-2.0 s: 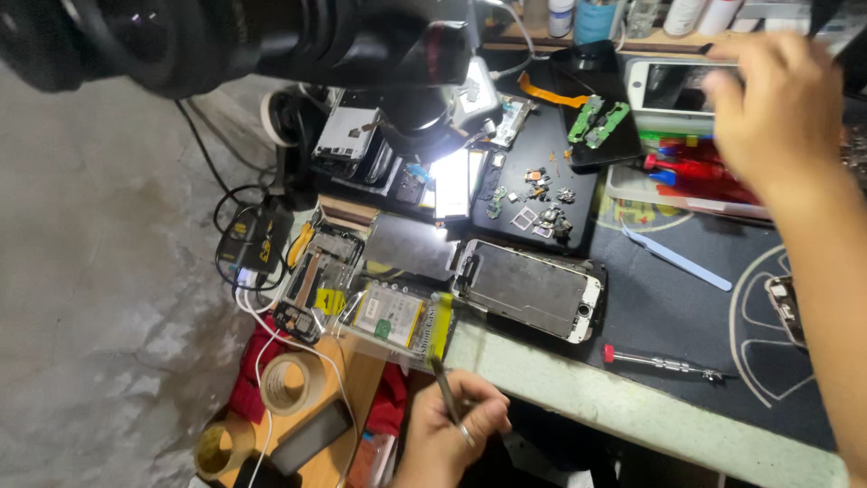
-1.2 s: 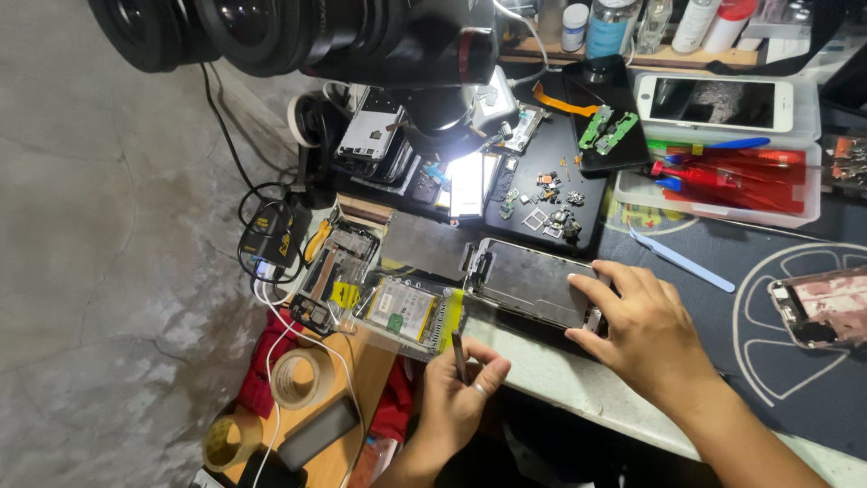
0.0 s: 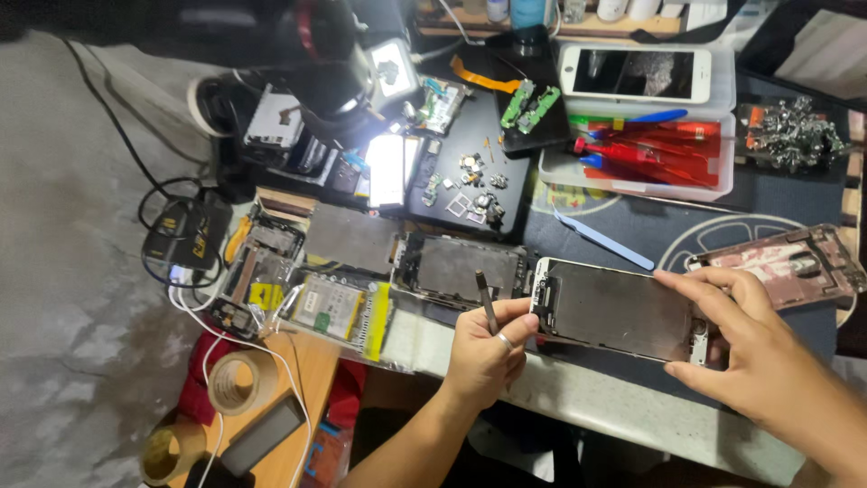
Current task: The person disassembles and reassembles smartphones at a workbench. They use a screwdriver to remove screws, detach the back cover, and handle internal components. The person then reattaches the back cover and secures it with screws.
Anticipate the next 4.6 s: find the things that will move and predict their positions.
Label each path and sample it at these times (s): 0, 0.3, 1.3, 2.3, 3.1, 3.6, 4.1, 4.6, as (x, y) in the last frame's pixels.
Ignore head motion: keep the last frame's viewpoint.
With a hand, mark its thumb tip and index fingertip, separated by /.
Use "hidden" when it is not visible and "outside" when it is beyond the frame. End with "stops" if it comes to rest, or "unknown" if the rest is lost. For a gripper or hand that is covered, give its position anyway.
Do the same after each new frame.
white phone screen assembly with metal backplate: (625, 313) (620, 313) (616, 315) (607, 312) (599, 311) stops
left hand: (530, 319)/(543, 307) (537, 321)/(543, 304) (551, 322)/(544, 309) (520, 308)/(519, 312) stops
right hand: (669, 372)/(662, 275) (669, 373)/(661, 282) (662, 377)/(663, 284) (665, 373)/(672, 264) (674, 371)/(665, 266) (675, 364)/(667, 259) (678, 381)/(683, 274) (673, 371)/(673, 266)

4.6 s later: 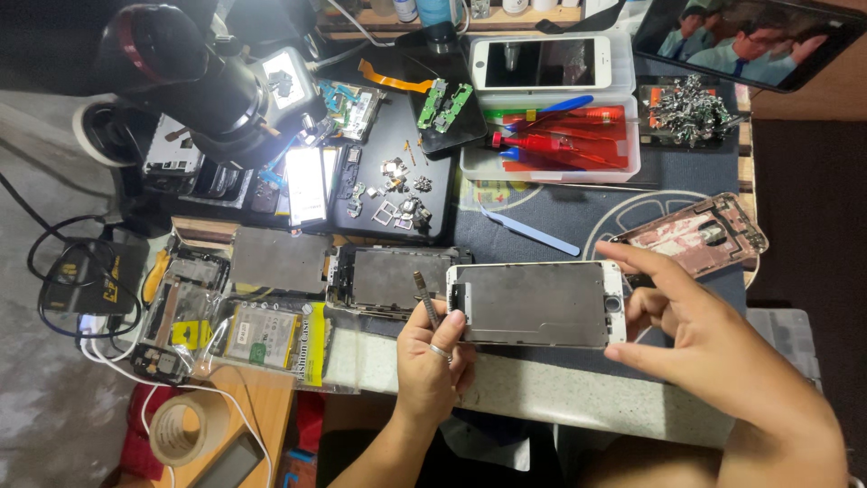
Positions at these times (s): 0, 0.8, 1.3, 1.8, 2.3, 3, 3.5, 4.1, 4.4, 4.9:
white phone screen assembly with metal backplate: (535, 305) (543, 309) (550, 313) (551, 315) (554, 312) (701, 210) (740, 202) (565, 353) (561, 346) (556, 344)
thin dark metal pry tool: (427, 304) (426, 316) (426, 318) (427, 317) (429, 316) (421, 331) (533, 343) (543, 244) (570, 207) (562, 219)
silver precision screwdriver with red cap: hidden hidden hidden hidden hidden (540, 333) (548, 347) (560, 255) stops
left hand: (454, 313)/(459, 319) (469, 324)/(464, 330) (471, 330)/(468, 336) (476, 338)/(469, 334) (474, 337)/(471, 333) (427, 308)/(458, 314) (510, 344)/(518, 325) (515, 245)/(515, 237) (554, 214)/(546, 197) (528, 237)/(523, 235)
right hand: (610, 358)/(601, 254) (618, 352)/(593, 271) (623, 357)/(600, 272) (628, 361)/(608, 276) (628, 357)/(607, 267) (738, 246)/(770, 224) (777, 239)/(803, 216) (593, 349)/(581, 334) (589, 338)/(563, 320) (587, 348)/(577, 335)

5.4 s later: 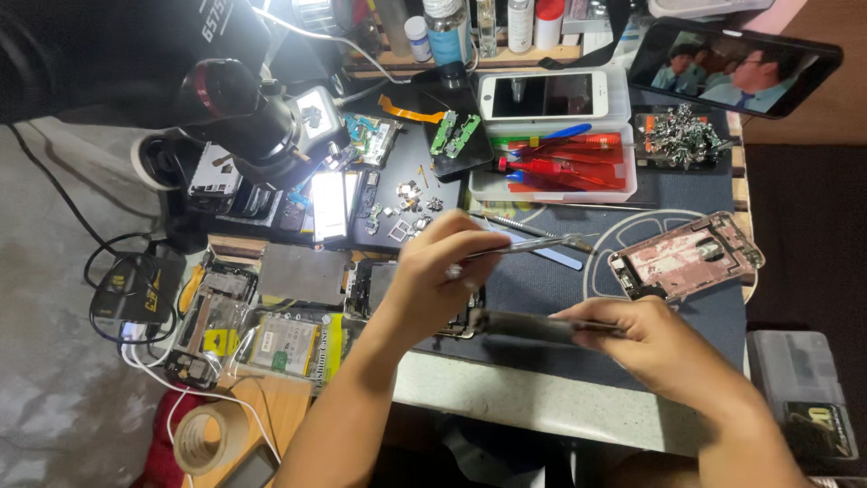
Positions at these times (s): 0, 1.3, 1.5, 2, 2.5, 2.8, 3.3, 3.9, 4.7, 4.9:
white phone screen assembly with metal backplate: (553, 327) (532, 335) (532, 335) (542, 336) (551, 336) (565, 336) (561, 333) (554, 334) (544, 335) (543, 335)
silver precision screwdriver with red cap: (531, 245) (511, 334) (512, 332) (517, 321) (523, 309) hidden hidden hidden hidden (521, 300)
left hand: (495, 260)/(502, 244) (509, 343)/(491, 327) (512, 340)/(494, 324) (510, 336)/(524, 310) (535, 336)/(533, 308) (516, 348)/(553, 314) (537, 335)/(546, 305) (555, 336)/(543, 295) (531, 325)/(528, 301) (536, 320)/(531, 296)
right hand: (580, 342)/(559, 326) (576, 357)/(541, 322) (576, 357)/(539, 323) (576, 356)/(545, 323) (571, 354)/(547, 323) (578, 354)/(551, 323) (580, 348)/(549, 317) (575, 352)/(548, 334) (578, 354)/(547, 327) (577, 355)/(543, 323)

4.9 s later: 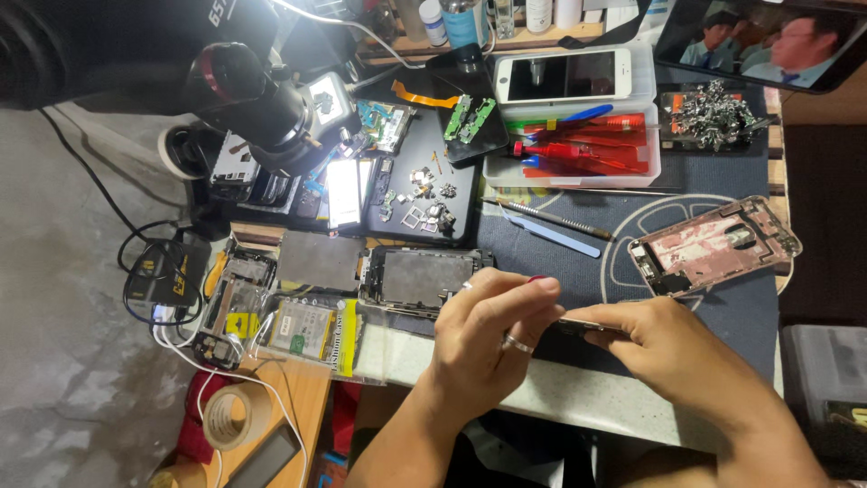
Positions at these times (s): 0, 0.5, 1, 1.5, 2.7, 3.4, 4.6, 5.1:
white phone screen assembly with metal backplate: (566, 323) (583, 321) (568, 321) (564, 319) (560, 320) (552, 314) (543, 312) (557, 314)
silver precision screwdriver with red cap: (538, 281) (548, 281) (549, 282) hidden (537, 294) (510, 269) stops
left hand: (555, 303)/(548, 276) (569, 316)/(561, 281) (561, 306)/(562, 278) (542, 315)/(554, 283) (560, 298)/(537, 267) (512, 264)/(463, 227) (517, 276)/(473, 234) (509, 275)/(466, 232)
right hand: (601, 343)/(566, 311) (598, 341)/(570, 307) (600, 341)/(571, 307) (599, 339)/(568, 309) (603, 342)/(567, 309) (573, 332)/(566, 307) (575, 306)/(574, 299) (597, 338)/(572, 311)

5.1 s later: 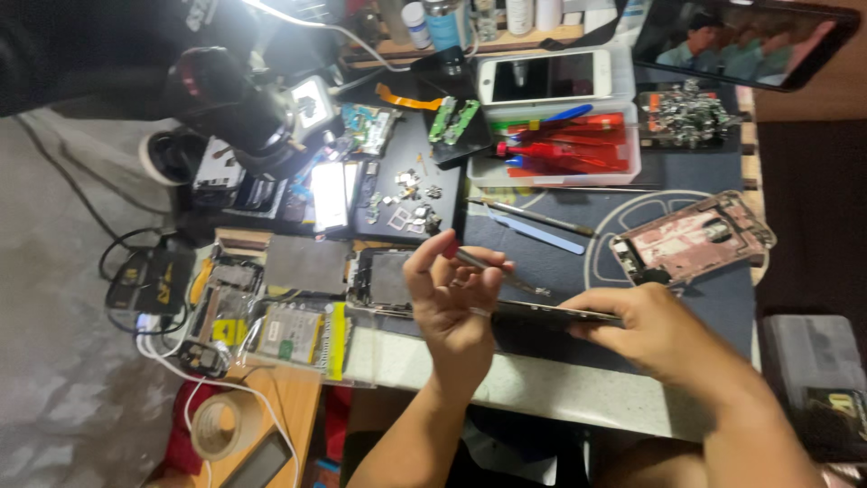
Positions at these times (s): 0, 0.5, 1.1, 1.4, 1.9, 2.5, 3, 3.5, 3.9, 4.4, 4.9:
white phone screen assembly with metal backplate: (545, 313) (555, 317) (485, 314) (488, 312) (496, 312) (499, 312) (495, 311) (492, 308) (494, 308) (489, 310) (484, 311)
silver precision screwdriver with red cap: (499, 272) (545, 310) (601, 330) (615, 330) (626, 323) (640, 315) (640, 316) (645, 317) (649, 307) (642, 309) (630, 301)
left hand: (495, 275)/(450, 233) (541, 316)/(517, 291) (589, 333)/(582, 312) (601, 336)/(597, 314) (599, 348)/(636, 318) (605, 352)/(677, 317) (618, 340)/(678, 318) (625, 343)/(684, 314) (643, 353)/(684, 314) (623, 355)/(673, 307) (608, 355)/(655, 305)
right hand: (584, 337)/(559, 310) (577, 337)/(552, 315) (602, 349)/(574, 336) (601, 349)/(573, 340) (597, 348)/(576, 346) (601, 332)/(582, 335) (592, 341)/(583, 344) (587, 336)/(579, 335) (585, 335)/(580, 343) (587, 332)/(582, 339) (587, 326)/(582, 341)

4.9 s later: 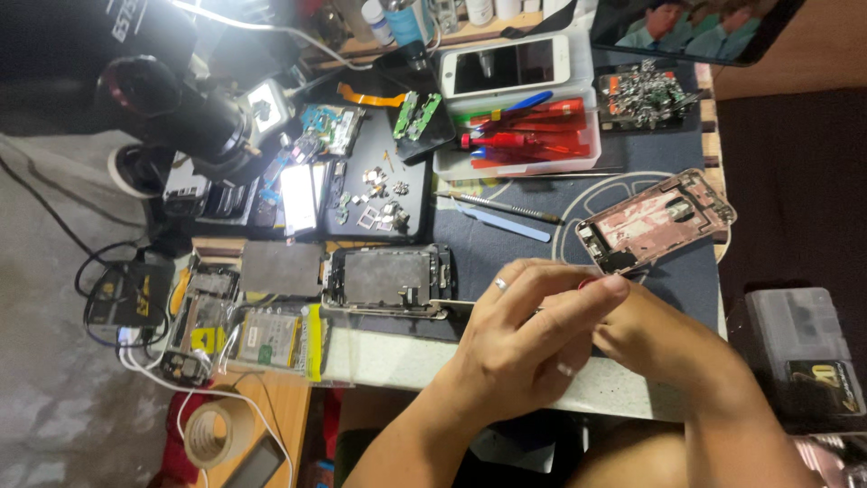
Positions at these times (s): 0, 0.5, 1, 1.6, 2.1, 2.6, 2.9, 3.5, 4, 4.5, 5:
white phone screen assembly with metal backplate: (463, 304) (463, 301) (462, 303) (456, 301) (519, 313) (520, 313) (522, 314) (524, 313) (530, 319) (532, 298) (541, 313)
silver precision screwdriver with red cap: (588, 285) (586, 283) (581, 281) (559, 289) (497, 257) (496, 261) (496, 262) (500, 264) (482, 254) (369, 276) (356, 290)
left hand: (573, 339)/(606, 287) (585, 324)/(614, 281) (592, 317)/(610, 269) (568, 299)/(556, 257) (492, 257)/(441, 215) (494, 260)/(439, 219) (495, 261)/(440, 221) (501, 270)/(451, 223) (480, 261)/(425, 224) (362, 283)/(303, 261) (349, 294)/(300, 283)
right hand: (564, 313)/(561, 328) (572, 314)/(567, 327) (574, 317)/(563, 326) (571, 330)/(563, 323) (574, 335)/(538, 302) (567, 316)/(569, 290) (577, 299)/(576, 290) (561, 283)/(550, 273) (559, 330)/(542, 289) (578, 306)/(569, 295) (582, 320)/(572, 304)

